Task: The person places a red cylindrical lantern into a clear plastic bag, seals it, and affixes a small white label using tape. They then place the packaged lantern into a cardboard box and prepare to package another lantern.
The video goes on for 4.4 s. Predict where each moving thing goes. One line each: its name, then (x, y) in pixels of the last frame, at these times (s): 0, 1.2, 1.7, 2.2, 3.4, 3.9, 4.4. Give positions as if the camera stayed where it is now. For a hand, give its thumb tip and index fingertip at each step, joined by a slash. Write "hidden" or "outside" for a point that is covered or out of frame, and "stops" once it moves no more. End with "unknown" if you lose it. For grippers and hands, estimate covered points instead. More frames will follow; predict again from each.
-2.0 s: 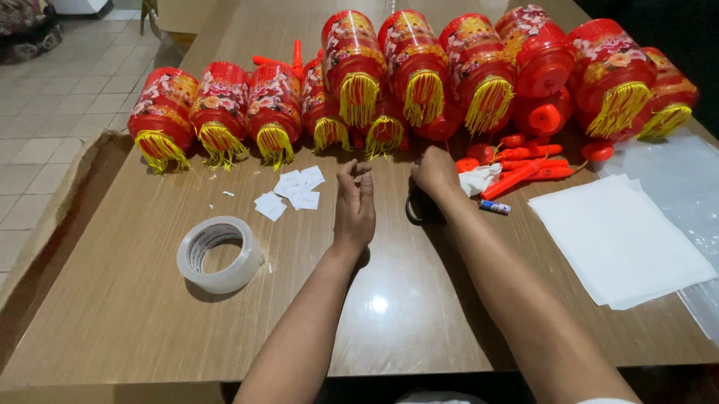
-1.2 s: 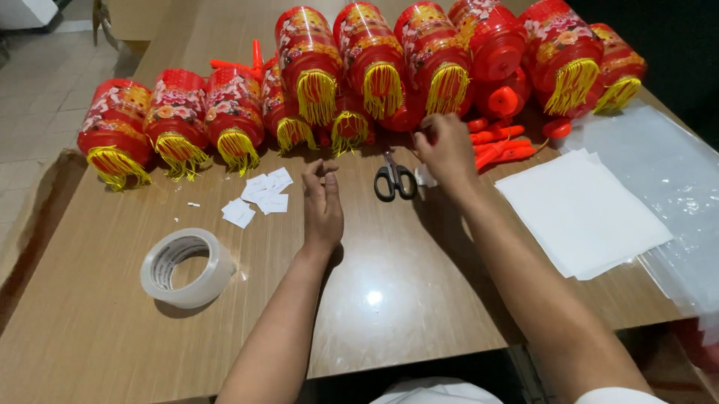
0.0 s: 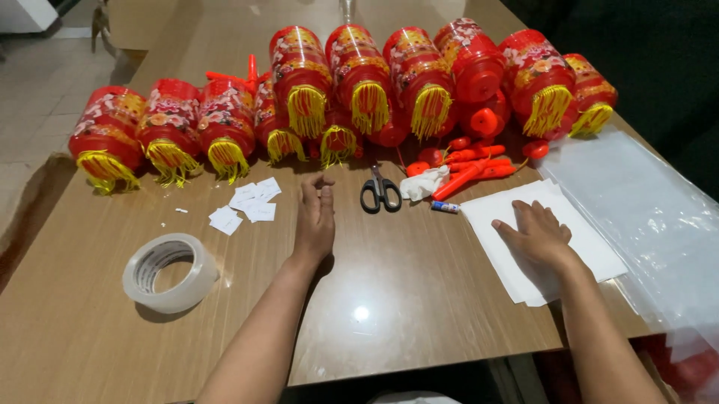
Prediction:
clear plastic bag: (640, 219) (618, 195) hidden hidden (361, 282) (358, 273) (358, 273)
roll of clear tape: (170, 273) (170, 273) (170, 273) (170, 273) (174, 268) (129, 257) (137, 258)
left hand: (323, 190)/(324, 177) (326, 191)/(328, 181) (324, 190)/(327, 181) (280, 172)/(287, 157) (199, 285)/(190, 272) (201, 244)/(171, 218) (343, 150)/(300, 99)
right hand: (494, 217)/(515, 205) (648, 242)/(652, 240) unknown

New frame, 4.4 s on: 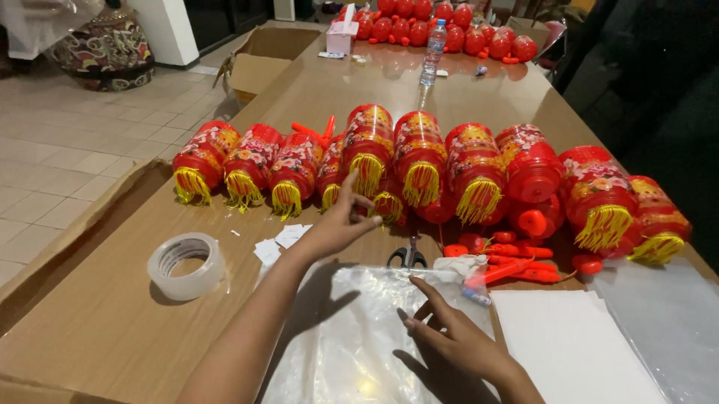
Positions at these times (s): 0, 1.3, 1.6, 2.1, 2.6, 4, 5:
red lantern with yellow tassel: (367, 144) (361, 126) (360, 102) (368, 63) (335, 76) (348, 255) (408, 275)
left hand: (381, 219)/(357, 168) (371, 129)/(339, 130) (371, 117)/(337, 115) (380, 100)/(336, 78) (332, 136)/(282, 95) (286, 254)/(323, 235) (370, 309)/(364, 266)
right hand: (410, 321)/(409, 277) (379, 351)/(370, 335) (380, 348)/(371, 335) (382, 349)/(371, 335) (387, 342)/(377, 324) (441, 282)/(435, 274) (437, 282)/(412, 275)

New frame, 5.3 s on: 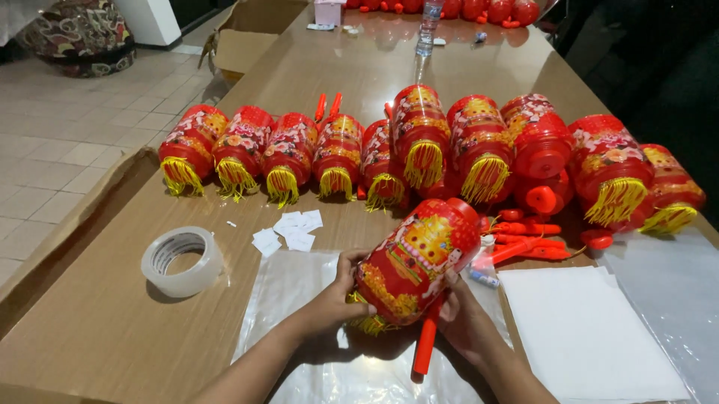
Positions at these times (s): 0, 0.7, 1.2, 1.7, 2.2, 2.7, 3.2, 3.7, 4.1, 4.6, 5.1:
red lantern with yellow tassel: (416, 261) (414, 271) (413, 273) (385, 299) (379, 299) (363, 299) (352, 300) stops
clear plastic bag: (371, 337) (371, 337) (371, 337) (371, 337) (371, 337) (371, 337) (371, 337) (371, 337) (382, 344) (389, 347) (389, 346)
left hand: (378, 307)/(371, 254) (382, 321)/(379, 262) (375, 313)/(375, 266) (341, 253)/(350, 239) (361, 264)/(345, 240) (343, 247)/(328, 230) (320, 237)/(312, 226) (297, 233)/(302, 223) (310, 231)/(316, 240) (342, 234)/(330, 252) (354, 243)/(330, 252)
right hand: (448, 271)/(424, 258) (448, 275)/(418, 264) (445, 273)/(415, 266) (414, 293)/(400, 278) (412, 290)/(406, 274) (407, 298)/(405, 273) (413, 296)/(412, 280) (419, 289)/(423, 276) (468, 267)/(474, 254) (501, 254)/(498, 251) (462, 299)/(461, 279)

